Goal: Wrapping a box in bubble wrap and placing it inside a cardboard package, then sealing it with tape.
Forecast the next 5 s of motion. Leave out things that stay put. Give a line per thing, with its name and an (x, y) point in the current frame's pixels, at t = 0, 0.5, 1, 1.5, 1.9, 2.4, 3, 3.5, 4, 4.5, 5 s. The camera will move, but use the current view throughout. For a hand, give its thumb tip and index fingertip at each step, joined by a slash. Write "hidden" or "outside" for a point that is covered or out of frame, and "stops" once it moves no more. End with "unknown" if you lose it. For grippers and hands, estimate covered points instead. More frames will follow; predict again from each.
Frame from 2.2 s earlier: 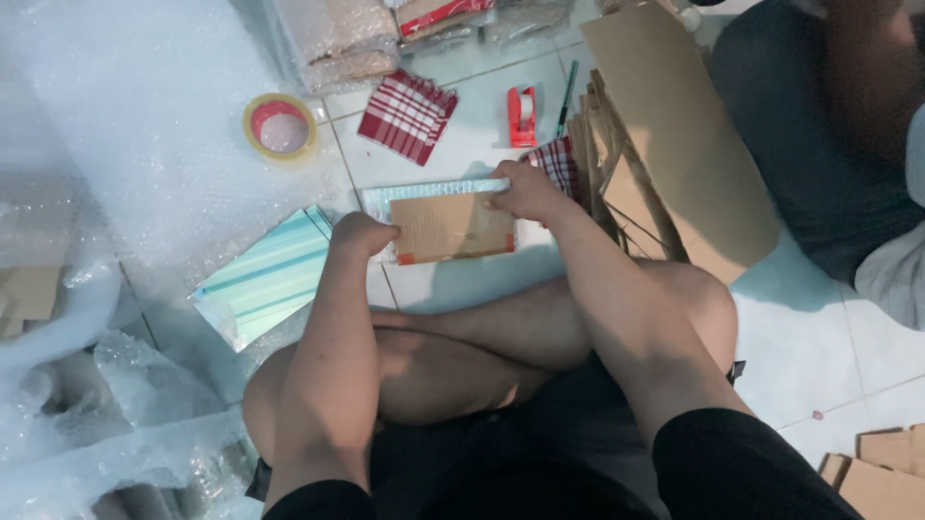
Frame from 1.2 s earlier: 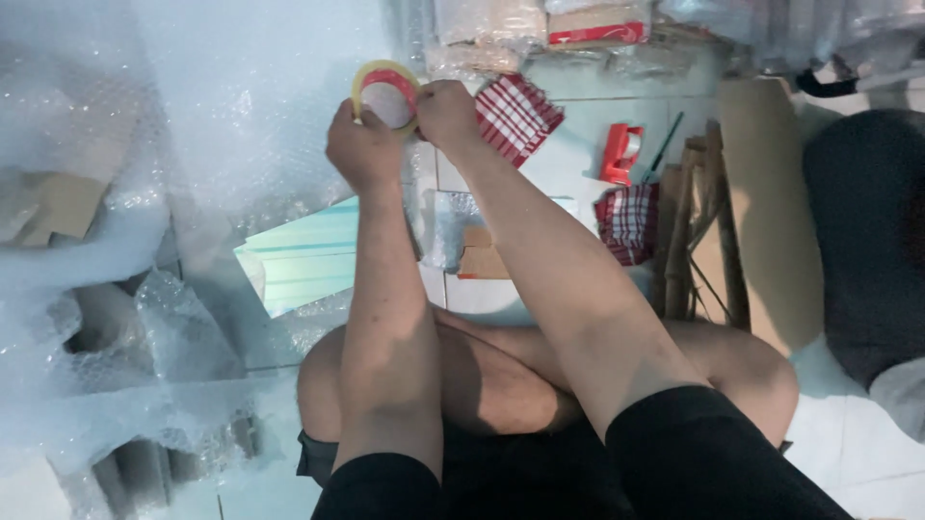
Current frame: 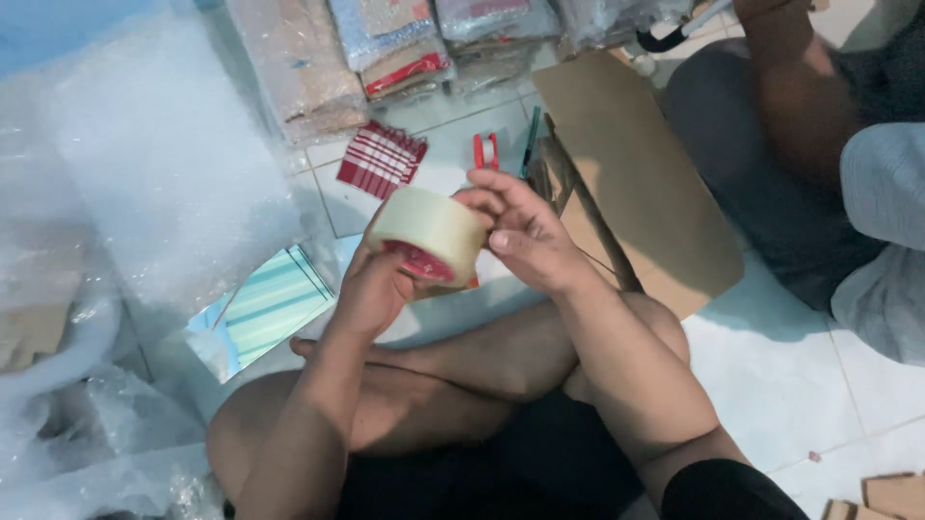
roll of clear packing tape: (426, 237) (389, 304) (410, 378) (363, 253) (363, 256) (366, 248) (335, 248) (348, 309) (340, 294) (336, 304) (334, 306)
left hand: (405, 250)/(405, 202) (374, 330)/(374, 287) (371, 376)/(349, 347) (344, 281)/(350, 258) (334, 248)/(323, 208) (331, 230)/(337, 219) (304, 231)/(305, 214) (357, 288)/(375, 279) (354, 292)/(357, 260) (333, 293)/(355, 274) (329, 300)/(353, 276)
right hand: (492, 245)/(474, 172) (447, 337)/(416, 250) (463, 390)/(404, 311) (420, 319)/(415, 217) (411, 279)/(406, 198) (410, 283)/(404, 200) (383, 282)/(377, 235) (369, 343)/(333, 255) (345, 342)/(363, 284) (352, 329)/(370, 320) (351, 336)/(373, 321)

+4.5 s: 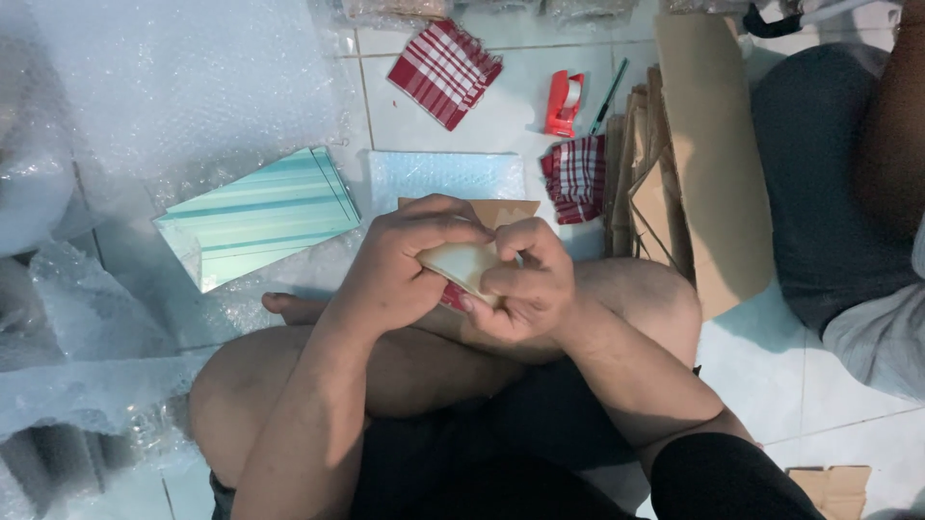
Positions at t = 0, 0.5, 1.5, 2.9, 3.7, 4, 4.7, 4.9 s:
roll of clear packing tape: (462, 270) (457, 270) (455, 273) (420, 295) (421, 299) (419, 300) (435, 297) (433, 293)
left hand: (449, 253)/(500, 244) (439, 259)/(492, 244) (432, 262)/(485, 245) (396, 274)/(450, 256) (406, 277)/(450, 263) (402, 276)/(431, 267) (400, 281)/(456, 255) (396, 277)/(454, 248)
right hand: (465, 297)/(485, 290) (459, 303)/(486, 291) (455, 306)/(480, 311) (455, 294)/(450, 286) (456, 292)/(449, 269) (464, 284)/(437, 250) (473, 342)/(470, 273) (443, 334)/(460, 287)

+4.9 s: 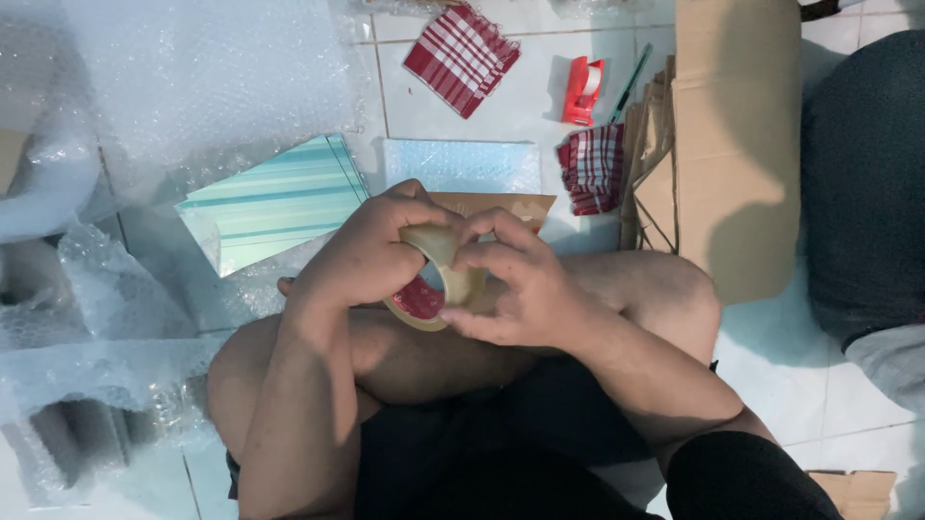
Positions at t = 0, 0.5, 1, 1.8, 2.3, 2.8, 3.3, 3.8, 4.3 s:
roll of clear packing tape: (434, 277) (436, 274) (434, 277) (423, 290) (416, 294) (418, 300) (426, 309) (467, 267) (466, 246)
left hand: (398, 260)/(458, 232) (399, 256)/(456, 224) (394, 263)/(457, 233) (392, 275)/(458, 250) (401, 269)/(453, 258) (407, 279)/(461, 261) (420, 286)/(472, 281) (465, 273)/(476, 224) (472, 222)/(478, 217)
right hand: (441, 318)/(460, 271) (439, 292)/(456, 267) (436, 293)/(452, 274) (455, 296)/(448, 274) (447, 280)/(449, 281) (457, 279)/(471, 296) (472, 303)/(489, 309) (478, 236)/(497, 240) (477, 216)/(488, 221)

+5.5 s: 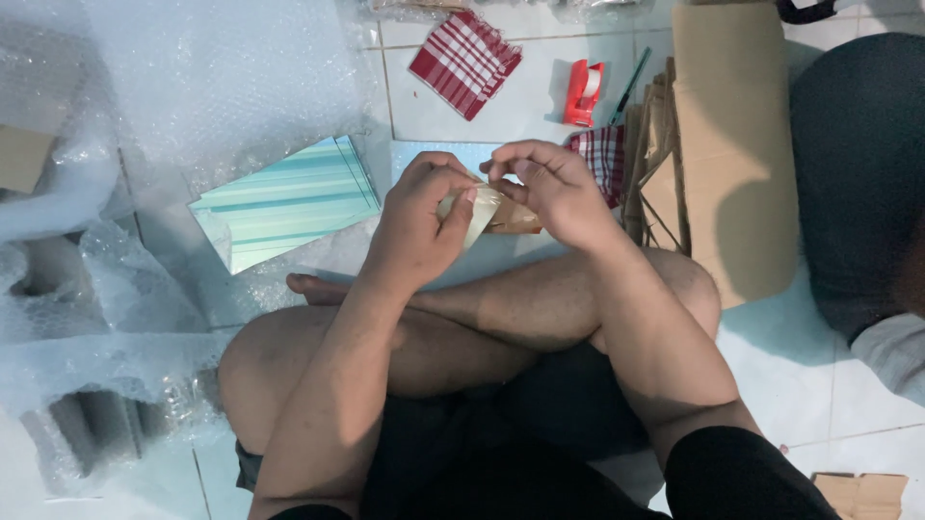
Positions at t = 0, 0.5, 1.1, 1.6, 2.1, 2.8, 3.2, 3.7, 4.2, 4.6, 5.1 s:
bubble-wrapped package with cardboard cover: (499, 209) (499, 209) (499, 209) (499, 209) (499, 209) (499, 209) (499, 209) (488, 188) (491, 209) (489, 212) (468, 202)
roll of clear packing tape: (471, 211) (465, 212) (470, 211) (468, 211) (472, 199) (489, 216) (533, 188) (611, 188) (599, 176) (590, 180) (523, 265)
left hand: (473, 191)/(472, 189) (468, 186)/(468, 178) (477, 181)/(476, 184) (471, 198)/(479, 171) (489, 204)/(482, 181) (498, 207)/(493, 179) (498, 233)/(468, 167) (477, 206)/(463, 163) (471, 210)/(463, 165) (458, 200)/(472, 168) (431, 208)/(445, 184)
right hand: (522, 164)/(496, 160) (480, 188)/(481, 192) (476, 191)/(487, 191) (478, 179)/(482, 176) (485, 185)/(491, 183) (519, 181)/(523, 178) (568, 170)/(576, 164) (627, 157)/(639, 160) (627, 150)/(634, 159) (609, 158)/(619, 166) (520, 251)/(516, 259)

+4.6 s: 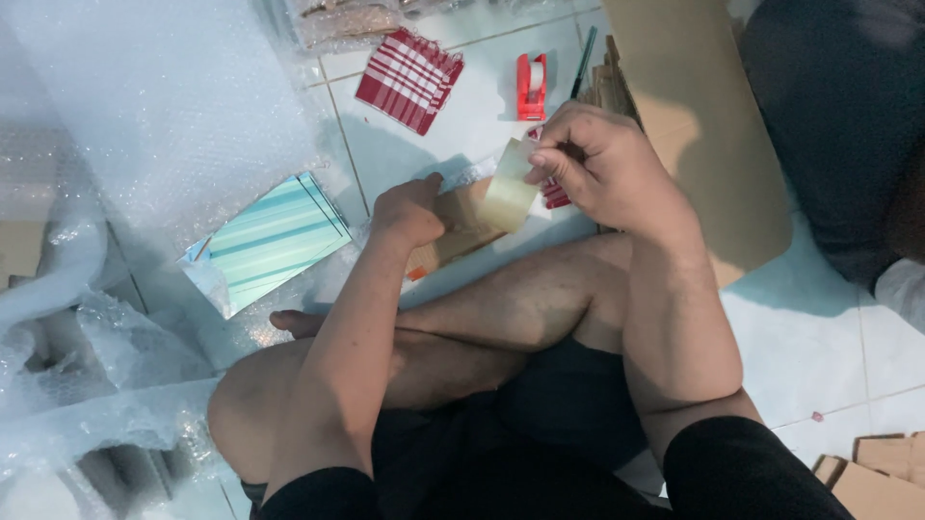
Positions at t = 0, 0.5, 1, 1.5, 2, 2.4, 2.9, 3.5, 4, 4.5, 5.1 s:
bubble-wrapped package with cardboard cover: (452, 224) (420, 220) (395, 252) (372, 224) (383, 224) (385, 220) (385, 225) (383, 225) (372, 223) stops
roll of clear packing tape: (510, 185) (464, 276) (439, 284) (434, 271) (452, 269) (445, 267) (454, 267) (451, 272) (446, 273) stops
left hand: (427, 216)/(438, 182) (397, 228)/(408, 203) (408, 244)/(407, 240) (413, 215)/(409, 226) (425, 220)/(407, 238) (423, 218)/(410, 229) (419, 215)/(410, 228) (420, 217)/(413, 232) (424, 217)/(406, 239) (401, 214)/(401, 238) (403, 217)/(406, 240)
right hand: (524, 160)/(537, 166) (458, 264)/(458, 271) (429, 258)/(441, 257) (438, 246)/(452, 247) (450, 227)/(463, 232) (448, 235)/(458, 238) (450, 217)/(462, 213) (456, 209)/(465, 211) (451, 220)/(462, 219) (433, 205)/(440, 190) (435, 225)/(438, 189)

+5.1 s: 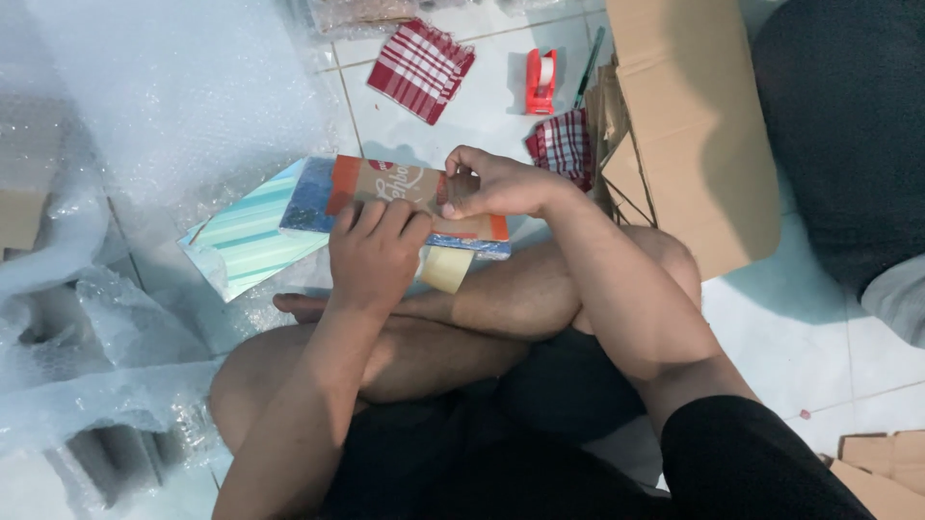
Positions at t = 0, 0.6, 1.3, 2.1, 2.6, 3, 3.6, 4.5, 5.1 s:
bubble-wrapped package with cardboard cover: (400, 202) (373, 162) (348, 204) (375, 226) (411, 214) (411, 205) (415, 219) (414, 188) (414, 188)
roll of clear packing tape: (447, 267) (413, 201) (430, 233) (456, 220) (460, 186) (457, 179) (476, 206) (466, 170) (477, 187)
left hand: (417, 204)/(418, 227) (348, 188)/(348, 176) (317, 203)/(315, 178) (354, 213)/(366, 187) (446, 250)/(411, 162) (427, 200)/(417, 183) (426, 202)/(428, 179) (469, 206)/(432, 185) (489, 205)/(478, 204)
right hand: (446, 214)/(448, 179) (426, 243)/(441, 187) (418, 227)/(441, 232) (429, 243)/(446, 202) (446, 174)/(466, 167) (451, 191)/(453, 151) (459, 204)/(469, 170) (467, 165)/(473, 139) (593, 101)/(603, 98)

